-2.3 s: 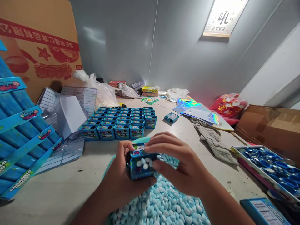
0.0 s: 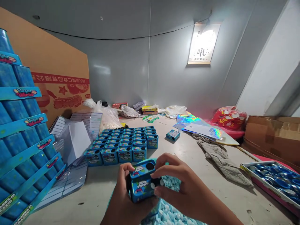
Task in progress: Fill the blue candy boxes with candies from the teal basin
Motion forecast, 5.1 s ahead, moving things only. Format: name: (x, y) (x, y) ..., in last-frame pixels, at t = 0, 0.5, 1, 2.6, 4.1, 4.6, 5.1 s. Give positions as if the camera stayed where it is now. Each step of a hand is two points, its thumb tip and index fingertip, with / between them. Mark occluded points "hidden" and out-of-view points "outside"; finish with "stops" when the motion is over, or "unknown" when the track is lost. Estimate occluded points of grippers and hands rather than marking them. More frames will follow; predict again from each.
pair of blue candy boxes: (144, 181) (141, 178) (141, 179) (155, 165) (154, 146) stops
left hand: (154, 194)/(134, 171) (152, 188)/(131, 170) (153, 187)/(129, 171) (155, 194)/(131, 156) unknown
right hand: (154, 184)/(151, 177) (153, 181)/(148, 182) (153, 185)/(144, 183) (158, 183)/(158, 147) (173, 144)/(176, 134) (172, 143)/(177, 135) (173, 143)/(174, 135)

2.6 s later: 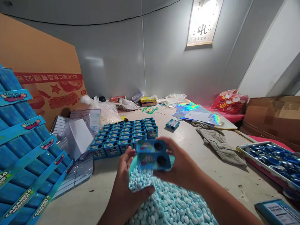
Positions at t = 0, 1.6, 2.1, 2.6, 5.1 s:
pair of blue candy boxes: (154, 155) (153, 138) stops
blue candy box: (172, 125) (172, 125) (172, 125) (174, 127) (166, 190)
blue candy box: (277, 213) (277, 213) (277, 213) (277, 213) (174, 151)
right hand: (156, 172)/(155, 140) (172, 133)/(175, 123) (171, 133)/(176, 124) (172, 133)/(173, 125) (196, 190)/(195, 164)

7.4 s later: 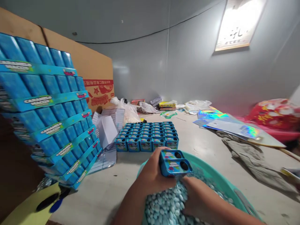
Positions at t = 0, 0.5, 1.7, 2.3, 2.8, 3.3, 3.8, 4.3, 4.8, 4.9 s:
blue candy box: (177, 169) (179, 173) (181, 175) (182, 175) (176, 167) (176, 166) (180, 173) (177, 173) (178, 169) (179, 173)
blue candy box: (172, 156) (174, 159) (175, 161) (175, 161) (170, 152) (170, 152) (176, 158) (171, 160) (169, 156) (170, 159)
left hand: (177, 182)/(172, 151) (184, 181)/(171, 151) (186, 188)/(174, 154) (186, 188)/(173, 153) (184, 176)/(166, 147) (183, 175)/(167, 147) (185, 184)/(176, 159) (186, 186)/(175, 159) (184, 181)/(170, 157) (184, 183)/(171, 158)
right hand: (187, 203)/(174, 187) (196, 165)/(198, 161) (183, 149)/(189, 149) (209, 144)/(191, 151) outside/(185, 182) unknown

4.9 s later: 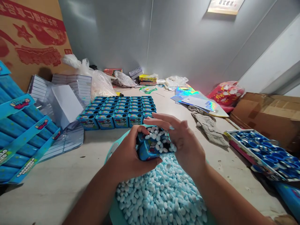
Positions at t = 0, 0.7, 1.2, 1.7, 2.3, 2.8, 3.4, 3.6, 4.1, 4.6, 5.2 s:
blue candy box: (154, 149) (149, 149) (150, 152) (152, 151) (153, 151) (146, 144) (148, 143) (150, 146) (137, 137) (145, 139) (158, 159)
blue candy box: (144, 136) (144, 138) (143, 140) (147, 137) (149, 136) (143, 128) (142, 128) (147, 130) (127, 120) (137, 123) (158, 143)
left hand: (158, 158)/(146, 135) (157, 158)/(151, 130) (156, 161)/(149, 138) (156, 161)/(150, 140) (158, 160)/(146, 136) (154, 150)/(140, 130) (151, 148)/(137, 130) (152, 153)/(141, 132) (145, 135)/(122, 122) (151, 143)/(133, 127) (159, 171)/(158, 147)
right hand: (182, 117)/(154, 115) (163, 135)/(154, 115) (161, 136)/(149, 136) (160, 132)/(156, 133) (169, 132)/(155, 134) (160, 143)/(152, 145) (162, 132)/(161, 127) (159, 135)/(160, 124) (146, 195)/(145, 150) unknown

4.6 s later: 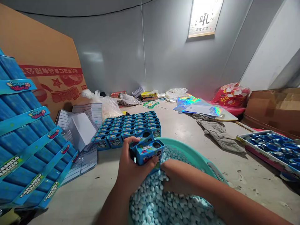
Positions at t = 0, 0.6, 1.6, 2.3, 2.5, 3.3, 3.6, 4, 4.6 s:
blue candy box: (150, 153) (165, 170) (162, 164) (160, 161) (157, 159) (157, 158) (156, 157) (134, 152) (91, 158)
blue candy box: (142, 139) (163, 155) (155, 150) (157, 147) (153, 145) (153, 145) (152, 143) (126, 139) (82, 152)
left hand: (156, 155)/(139, 142) (168, 183)/(163, 158) (166, 175)/(159, 154) (163, 170)/(156, 152) (161, 167)/(154, 150) (159, 165)/(153, 149) (158, 163)/(151, 148) (138, 155)/(123, 146) (95, 151)/(83, 154)

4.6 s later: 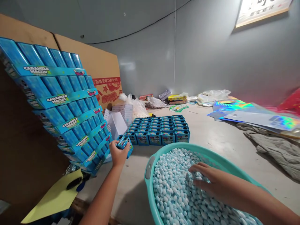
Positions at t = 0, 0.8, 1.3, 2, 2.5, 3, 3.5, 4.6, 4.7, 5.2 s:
blue candy box: (120, 141) (126, 141) stops
blue candy box: hidden hidden hidden (232, 213) (189, 153) (191, 152) (218, 159) (213, 164) (214, 165) (216, 165)
right hand: (195, 179)/(188, 173) (200, 177)/(196, 170) unknown

